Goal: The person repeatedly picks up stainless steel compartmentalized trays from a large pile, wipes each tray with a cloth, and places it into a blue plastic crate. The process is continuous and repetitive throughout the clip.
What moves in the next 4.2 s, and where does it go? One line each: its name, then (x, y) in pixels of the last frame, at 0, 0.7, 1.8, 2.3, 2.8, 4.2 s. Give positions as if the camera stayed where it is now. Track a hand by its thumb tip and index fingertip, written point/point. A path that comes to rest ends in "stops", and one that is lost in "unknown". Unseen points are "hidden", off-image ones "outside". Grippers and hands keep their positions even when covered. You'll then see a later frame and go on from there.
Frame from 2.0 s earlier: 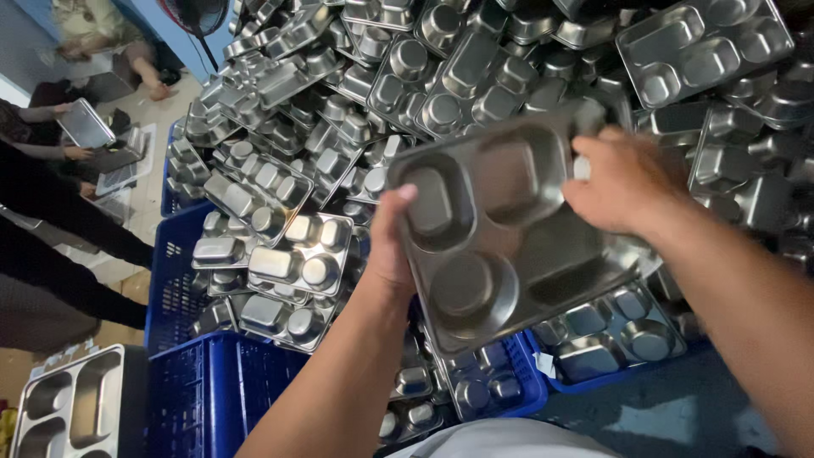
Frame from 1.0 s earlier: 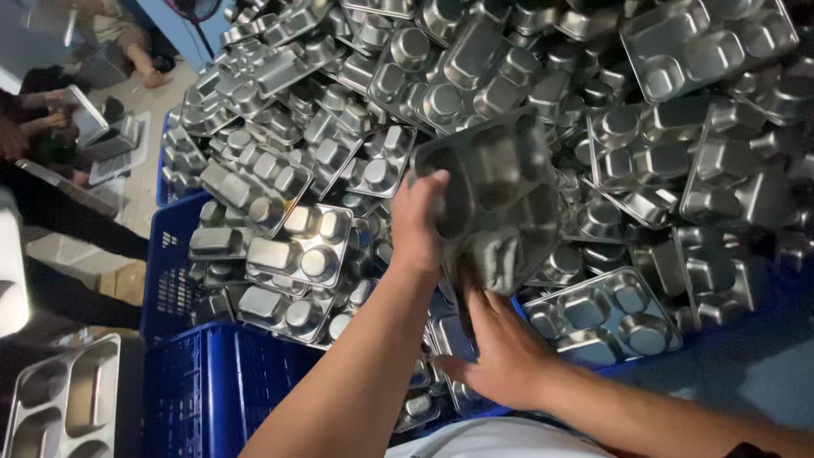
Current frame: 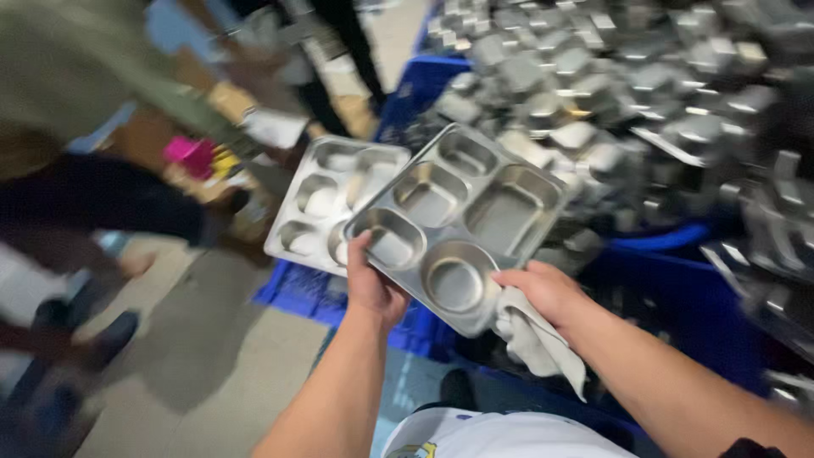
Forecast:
steel compartment tray: (455, 229) (335, 258) stops
light grey cloth: (537, 337) (516, 341) hidden outside outside outside
left hand: (365, 232)/(396, 221) (483, 277)/(487, 289) outside outside outside outside
right hand: (496, 270)/(498, 280) (540, 333)/(524, 285) outside outside outside outside

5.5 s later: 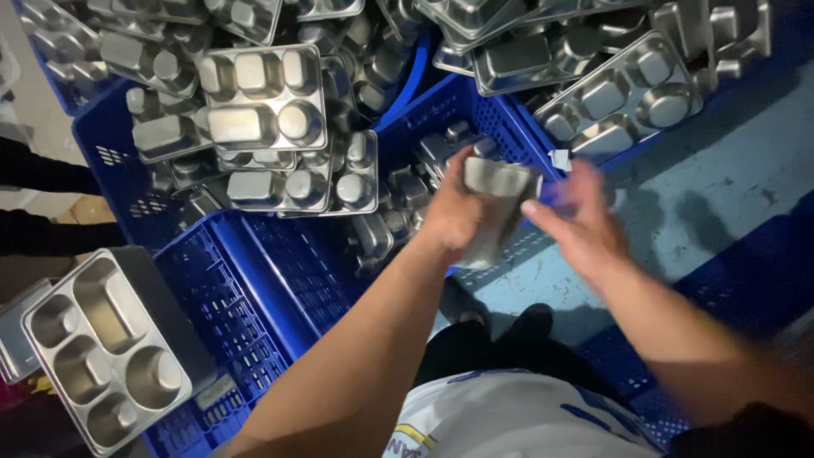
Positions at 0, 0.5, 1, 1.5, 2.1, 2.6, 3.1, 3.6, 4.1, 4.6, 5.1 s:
steel compartment tray: (352, 172) (352, 172) (352, 172) (352, 172) (352, 172) (352, 172) (352, 172) (352, 172) (352, 172) (377, 175) (431, 186)
light grey cloth: (493, 206) (505, 205) (488, 213) (490, 200) (477, 179) (495, 215) (509, 232) (511, 220) (490, 215) (485, 213) (499, 207)
left hand: (496, 204)/(483, 150) (499, 229)/(470, 200) (515, 252)/(494, 233) (460, 193)/(466, 188) (427, 167)/(470, 160) (465, 213)/(451, 165) (479, 273)/(465, 261) (485, 241)/(483, 230) (303, 201)/(325, 204) (358, 200)/(370, 195) (444, 184)/(441, 183)
right hand: (531, 210)/(570, 165) (512, 193)/(484, 193) (512, 195)/(481, 204) (542, 176)/(502, 173) (526, 207)/(536, 159) (534, 209)/(510, 200) (530, 227)/(555, 212) (523, 227)/(515, 223) (506, 220)/(496, 214) (497, 221)/(488, 214) (499, 211)/(491, 205)

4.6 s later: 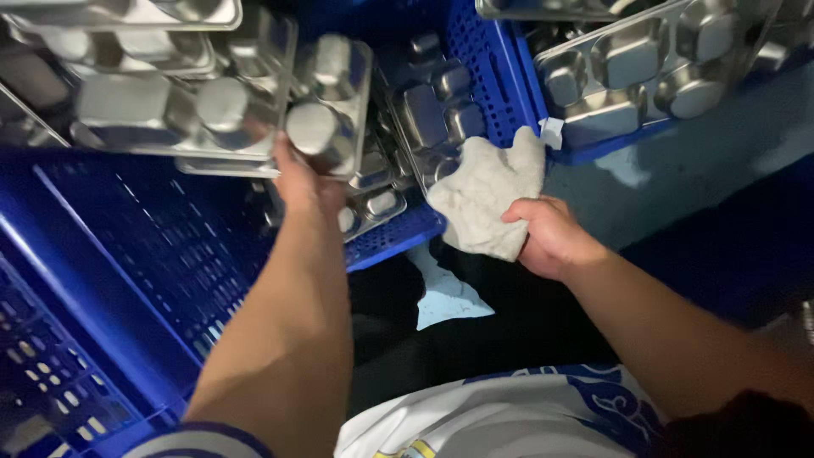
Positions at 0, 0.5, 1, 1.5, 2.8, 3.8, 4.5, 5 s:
steel compartment tray: (318, 108) (441, 174) hidden hidden hidden hidden hidden hidden
light grey cloth: (487, 193) (517, 192) (606, 105) (546, 153) (593, 433) outside outside hidden
left hand: (283, 136)/(303, 127) (431, 137)/(422, 131) (580, 310)/(504, 86) unknown
right hand: (506, 211)/(487, 190) (518, 200)/(501, 182) (646, 57)/(541, 58) (500, 305)/(545, 37) (591, 457)/(572, 226) outside unknown

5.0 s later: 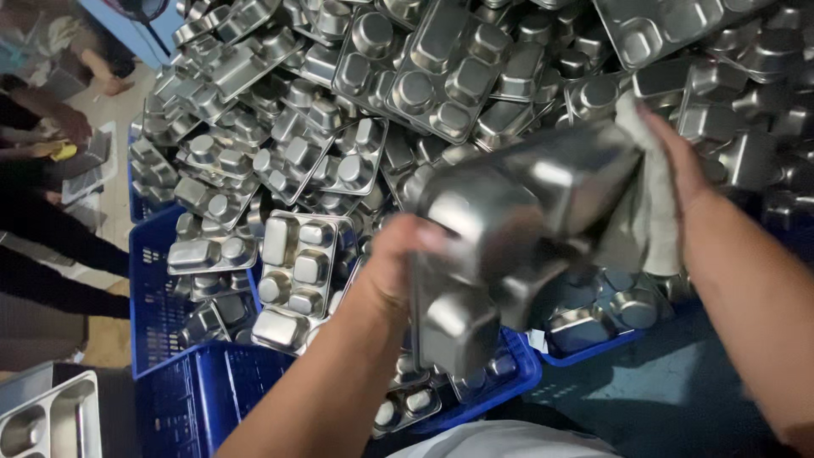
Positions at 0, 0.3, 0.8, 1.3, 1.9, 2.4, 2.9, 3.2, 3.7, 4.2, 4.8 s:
steel compartment tray: (515, 235) (462, 221) (448, 193) (454, 203) (373, 394) outside outside outside outside (169, 402) (134, 431)
light grey cloth: (646, 191) (611, 217) (534, 282) (514, 294) (362, 333) (323, 387) outside outside (366, 445) outside (231, 447)
left hand: (437, 238)/(496, 193) (347, 187)/(420, 156) (404, 198)/(421, 145) (378, 303)/(360, 210) (283, 327)/(349, 294) (290, 409)/(370, 380) outside/(369, 441) outside outside/(149, 447) outside/(77, 395) outside
right hand: (636, 110)/(585, 144) (584, 140)/(549, 165) (508, 171)/(489, 194) (510, 209)/(506, 217) (297, 433)/(327, 322) (354, 413)/(371, 326) outside/(454, 427) (500, 412)/(505, 359) (361, 442)/(372, 398) outside/(180, 433) (238, 446)/(231, 431)

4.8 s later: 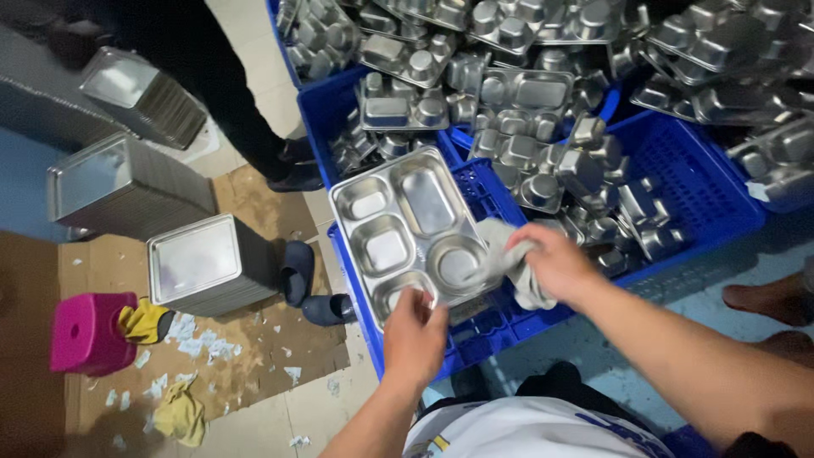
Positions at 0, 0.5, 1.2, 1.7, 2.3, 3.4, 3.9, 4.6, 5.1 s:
steel compartment tray: (410, 238) (350, 250) stops
steel compartment tray: (588, 155) (588, 155) (588, 155) (588, 155) (588, 155) (588, 155) (581, 180) (655, 200) outside
light grey cloth: (515, 261) (621, 287) (790, 352) (797, 361) (702, 320) (715, 304) (693, 318) (650, 188) outside
left hand: (446, 307)/(434, 309) (601, 249)/(620, 246) (752, 298)/(749, 296) outside (772, 243)/(774, 231) (754, 284)/(781, 288) (536, 191)/(530, 193) (629, 228)/(633, 227) (693, 169)/(711, 151)
right hand: (531, 257)/(513, 247) (672, 276)/(614, 262) outside/(810, 333) outside/(804, 336) (719, 352)/(714, 289) (744, 293)/(699, 288) (731, 310)/(695, 313) (675, 227)/(668, 204) outside/(808, 249)

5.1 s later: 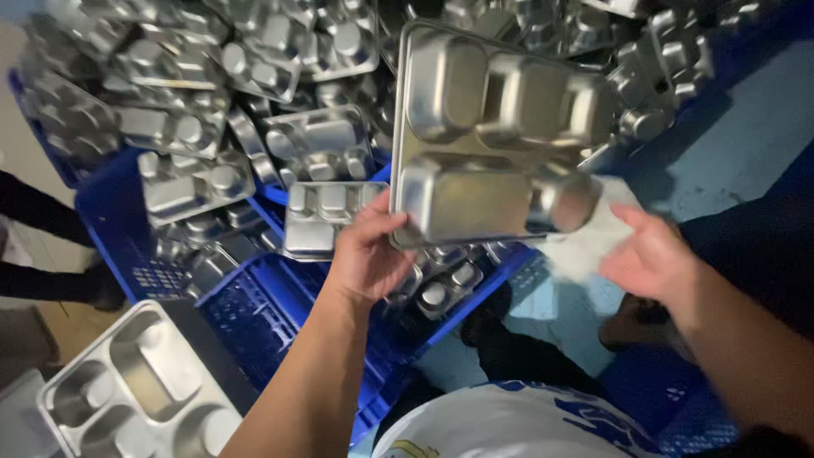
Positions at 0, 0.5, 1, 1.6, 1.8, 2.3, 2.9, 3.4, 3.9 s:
steel compartment tray: (502, 137) (499, 352) (482, 349) (453, 226) (461, 230) (460, 302) (567, 351) (489, 320) (470, 325)
light grey cloth: (591, 232) (552, 162) (622, 97) (440, 419) (476, 364) (539, 310) (673, 276) (588, 317) (732, 294)
left hand: (400, 214)/(418, 184) (247, 254)/(408, 245) (467, 316)/(512, 260) (321, 216)/(505, 183) (321, 194)/(461, 135) (321, 332)/(464, 192) (350, 382)/(496, 238) (477, 259)/(504, 153) (460, 341)/(499, 226)
right hand: (616, 208)/(584, 210) (574, 93)/(542, 123) outside/(731, 19) outside/(432, 440) (484, 433)/(529, 289) (521, 311)/(581, 183) (667, 214)/(676, 144) (574, 381)/(558, 323) outside/(793, 201)

